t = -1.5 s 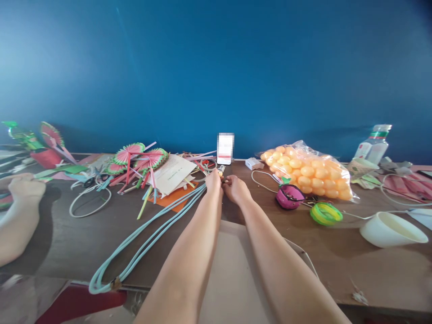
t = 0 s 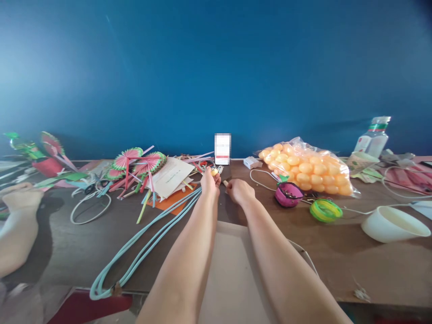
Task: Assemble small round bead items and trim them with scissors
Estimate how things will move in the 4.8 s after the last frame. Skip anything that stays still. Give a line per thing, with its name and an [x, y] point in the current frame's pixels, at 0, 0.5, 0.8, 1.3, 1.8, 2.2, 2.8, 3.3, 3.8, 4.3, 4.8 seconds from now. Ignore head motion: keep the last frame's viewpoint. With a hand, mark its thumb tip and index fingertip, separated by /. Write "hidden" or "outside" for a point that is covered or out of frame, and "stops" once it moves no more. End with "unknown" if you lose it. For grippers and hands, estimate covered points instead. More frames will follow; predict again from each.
small round gold bead item: [215, 172] [217, 170] [219, 167] [221, 168] [224, 168] stops
left hand: [209, 167]/[211, 169] [211, 164]/[213, 165] [214, 161]/[217, 164] [216, 162]/[218, 165] [220, 161]/[223, 163] [223, 160]/[226, 164] stops
right hand: [228, 189]/[226, 190] [228, 166]/[232, 170] [232, 163]/[237, 168] [233, 161]/[237, 167] [229, 167]/[232, 167] [230, 167]/[232, 168] [230, 168]/[233, 169] [230, 168]/[234, 169] [229, 169]/[233, 168] [228, 167]/[233, 169] [228, 165]/[233, 168]

